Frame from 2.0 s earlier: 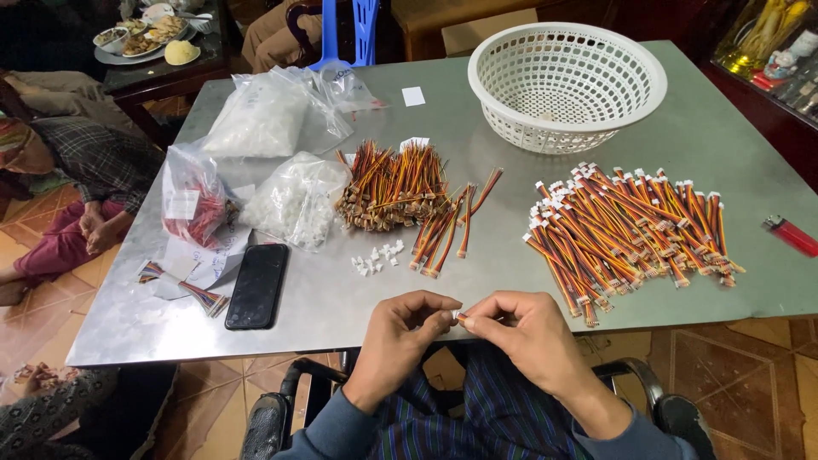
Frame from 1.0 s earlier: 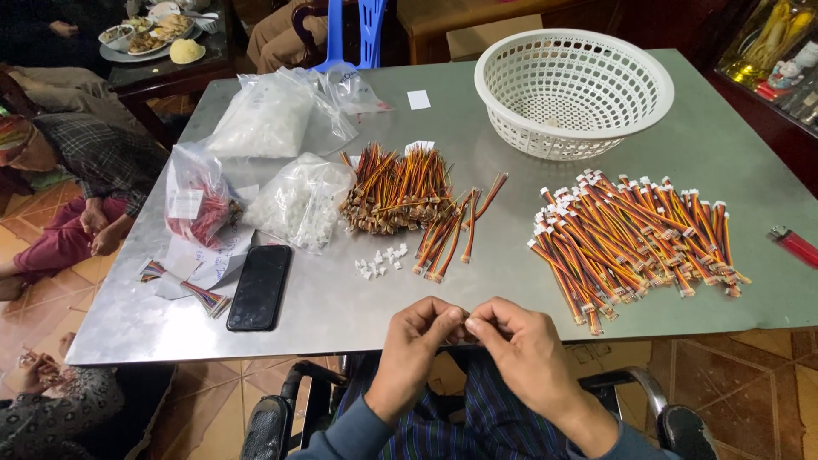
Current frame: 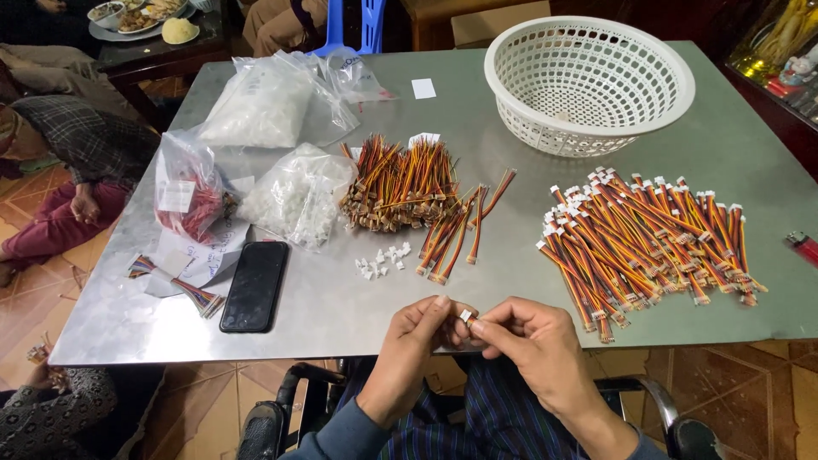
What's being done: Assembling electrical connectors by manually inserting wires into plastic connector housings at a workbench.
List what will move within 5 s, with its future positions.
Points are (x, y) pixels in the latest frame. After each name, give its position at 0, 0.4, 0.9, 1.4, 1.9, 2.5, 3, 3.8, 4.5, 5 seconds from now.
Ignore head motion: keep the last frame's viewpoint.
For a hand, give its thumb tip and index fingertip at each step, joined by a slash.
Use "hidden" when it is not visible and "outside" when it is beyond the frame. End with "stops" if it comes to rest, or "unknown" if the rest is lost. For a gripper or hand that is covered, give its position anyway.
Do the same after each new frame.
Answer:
red-yellow-black wire harness: (473, 327) (478, 327) (535, 287) (558, 278) (563, 283) stops
red-yellow-black wire harness: (477, 227) (477, 227) (477, 227) (477, 227) (490, 235) (492, 288) (482, 355) (498, 421) (520, 346) (505, 329)
small white connector housing: (465, 314) (470, 314) (509, 264) (527, 249) stops
left hand: (449, 295)/(475, 323) (460, 320)/(484, 313) (483, 293)/(474, 282) (457, 257)/(464, 258) (445, 255)/(458, 238) (481, 338)/(455, 301) (475, 408)/(458, 367) (473, 340)/(466, 354) (408, 275)/(406, 267) (415, 276)/(414, 276)
right hand: (472, 325)/(471, 332) (476, 325)/(478, 336) (516, 277)/(516, 287) (517, 295)/(522, 280) (524, 289)/(525, 283) (467, 331)/(473, 337) (480, 320)/(481, 323) (463, 360)/(486, 377) (489, 319)/(487, 326) (487, 321)/(489, 333)

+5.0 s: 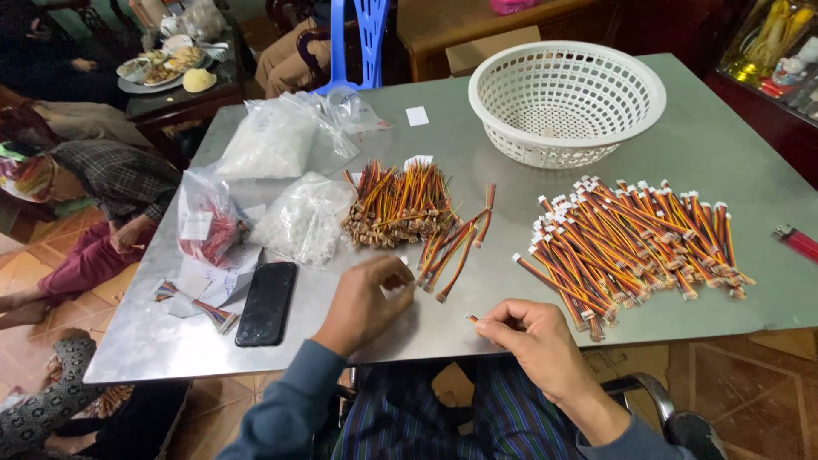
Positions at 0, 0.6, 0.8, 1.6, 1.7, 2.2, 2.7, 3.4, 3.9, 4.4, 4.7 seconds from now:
red-yellow-black wire harness: (492, 330) (466, 333) (466, 335) (468, 336) (469, 336) (467, 341) (464, 340) (462, 337) (459, 336) (463, 340) (494, 330)
small white connector housing: hidden (453, 324) (457, 328) (459, 333) (458, 333) (458, 338) (458, 333) (456, 329) (455, 327) (459, 338) (477, 313)
left hand: (411, 287)/(410, 286) (449, 321)/(457, 318) (452, 324)/(460, 324) (454, 328)/(461, 328) (455, 328)/(462, 331) (455, 336)/(462, 332) (455, 331)/(459, 329) (454, 323)/(460, 337) (451, 317)/(449, 339) (455, 320)/(451, 340) (448, 297)/(439, 301)
right hand: (478, 324)/(480, 336) (472, 336)/(471, 347) (472, 337)/(470, 348) (475, 337)/(472, 351) (476, 338)/(475, 352) (473, 341)/(471, 353) (465, 340)/(466, 350) (464, 336)/(463, 349) (462, 336)/(461, 346) (464, 337)/(467, 350) (482, 325)/(483, 334)

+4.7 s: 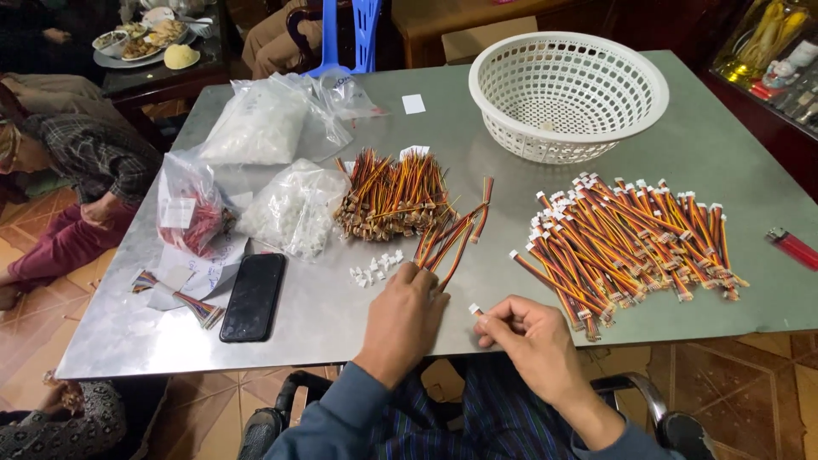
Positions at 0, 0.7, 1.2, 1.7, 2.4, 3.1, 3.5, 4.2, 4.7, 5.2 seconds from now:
red-yellow-black wire harness: (492, 327) (541, 254) (536, 272) stops
red-yellow-black wire harness: (459, 254) (440, 272) (475, 281) (473, 339) (491, 418) (497, 339) (481, 329) (465, 327) stops
small white connector housing: (474, 309) (525, 233) hidden hidden hidden hidden hidden hidden hidden hidden
small white connector housing: hidden hidden hidden hidden hidden hidden (367, 275) (446, 317) (452, 322) (455, 327)
left hand: (444, 292)/(435, 296) (424, 306)/(425, 283) (462, 333)/(441, 303) (465, 393)/(449, 359) (463, 344)/(456, 352) (386, 277)/(386, 272) (386, 277)/(384, 269) (440, 310)/(446, 318) (449, 318)/(456, 317) (453, 324)/(458, 321)
right hand: (479, 321)/(480, 331) (526, 254)/(532, 232) (454, 329)/(457, 334) (472, 313)/(473, 315) (456, 360)/(472, 375) (472, 322)/(471, 332) (467, 324)/(469, 335) (469, 330)/(470, 345) (469, 332)/(471, 347) (473, 332)/(476, 348)

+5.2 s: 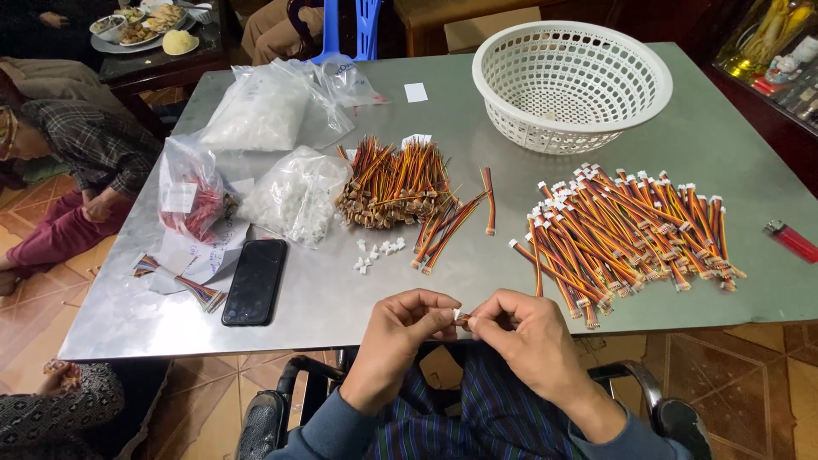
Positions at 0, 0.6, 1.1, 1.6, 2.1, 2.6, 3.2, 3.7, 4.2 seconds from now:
left hand: (454, 311)/(459, 309) (456, 313)/(460, 309) (454, 309)/(457, 307) (454, 307)/(457, 306) (450, 306)/(458, 304) (450, 303)/(458, 302) (454, 301)/(455, 314) (450, 296)/(446, 315) (451, 294)/(449, 311)
right hand: (474, 320)/(476, 335) (476, 321)/(478, 338) (472, 316)/(468, 325) (466, 315)/(466, 327) (464, 312)/(464, 324) (460, 313)/(460, 325) stops

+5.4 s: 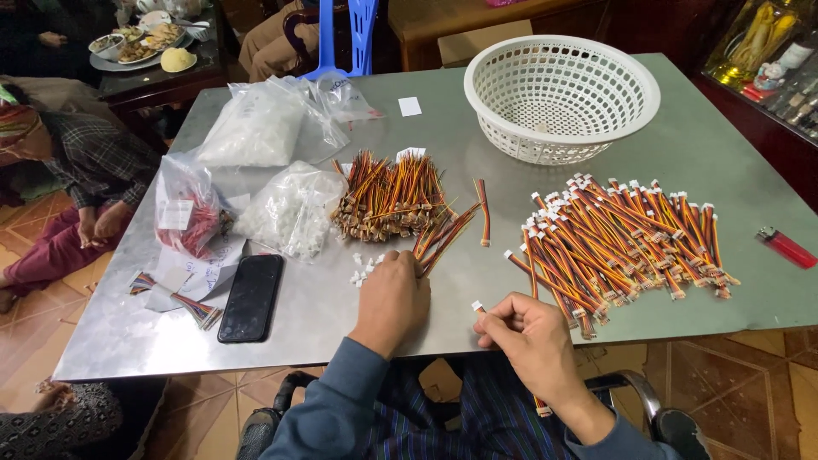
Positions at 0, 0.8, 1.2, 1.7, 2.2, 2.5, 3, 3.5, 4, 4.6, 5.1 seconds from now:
red-yellow-black wire harness: (511, 360) (512, 339) (529, 282) hidden hidden hidden hidden hidden hidden hidden hidden
red-yellow-black wire harness: (444, 245) (455, 269) (474, 281) (477, 282) (473, 330) (462, 362) (480, 407) (504, 347) (478, 320) (465, 327) (466, 328)
left hand: (418, 279)/(415, 279) (437, 306)/(434, 294) (457, 317)/(443, 314) (464, 327)/(462, 339) (463, 376)/(456, 389) (450, 372)/(446, 373) (461, 335)/(449, 347) (386, 303)/(367, 297) (365, 290)/(363, 290) (448, 312)/(455, 309) (454, 320)/(459, 317)
right hand: (480, 319)/(480, 328) (480, 307)/(482, 316) (478, 287)/(474, 285) (455, 323)/(457, 330) (476, 307)/(478, 306) (459, 321)/(466, 332) (450, 355)/(471, 364) (472, 316)/(472, 326) (467, 316)/(470, 330) (469, 324)/(469, 338) (475, 329)/(473, 343)

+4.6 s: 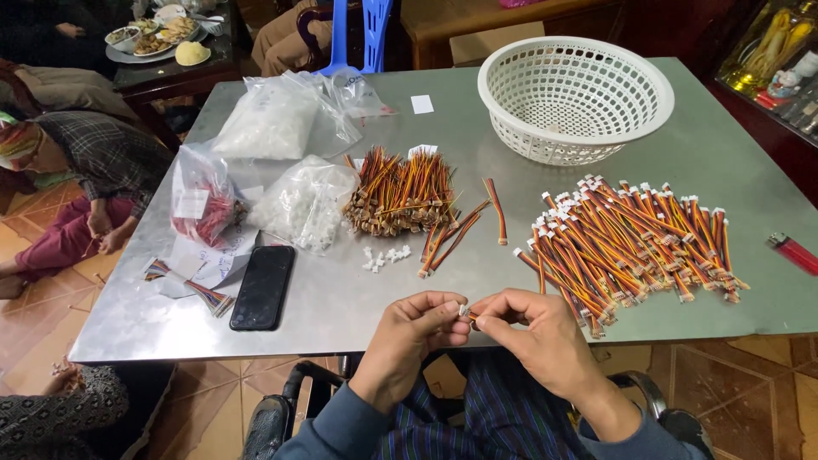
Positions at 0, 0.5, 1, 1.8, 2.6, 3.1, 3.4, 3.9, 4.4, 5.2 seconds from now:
red-yellow-black wire harness: (476, 321) (476, 322) (476, 324) (474, 320) (469, 322) (467, 326) (469, 327) (502, 368) (501, 369) (547, 303)
small white connector housing: (463, 309) (466, 315) (466, 318) (465, 315) (461, 314) (461, 318) (463, 326) (466, 313) (469, 310) (517, 247)
left hand: (458, 306)/(465, 303) (464, 314)/(469, 311) (462, 319)/(469, 312) (463, 312)/(468, 308) (458, 305)/(462, 323) (457, 305)/(456, 324) (457, 306)/(456, 324) (455, 307)/(471, 316) (464, 316)/(475, 312) (442, 278)/(423, 272)
right hand: (479, 318)/(478, 332) (485, 324)/(483, 337) (478, 323)/(482, 337) (474, 317)/(472, 335) (465, 325)/(472, 337) (464, 325)/(466, 334) (467, 326)/(469, 336) (471, 325)/(472, 339) (473, 323)/(474, 339) (520, 261)/(521, 271)

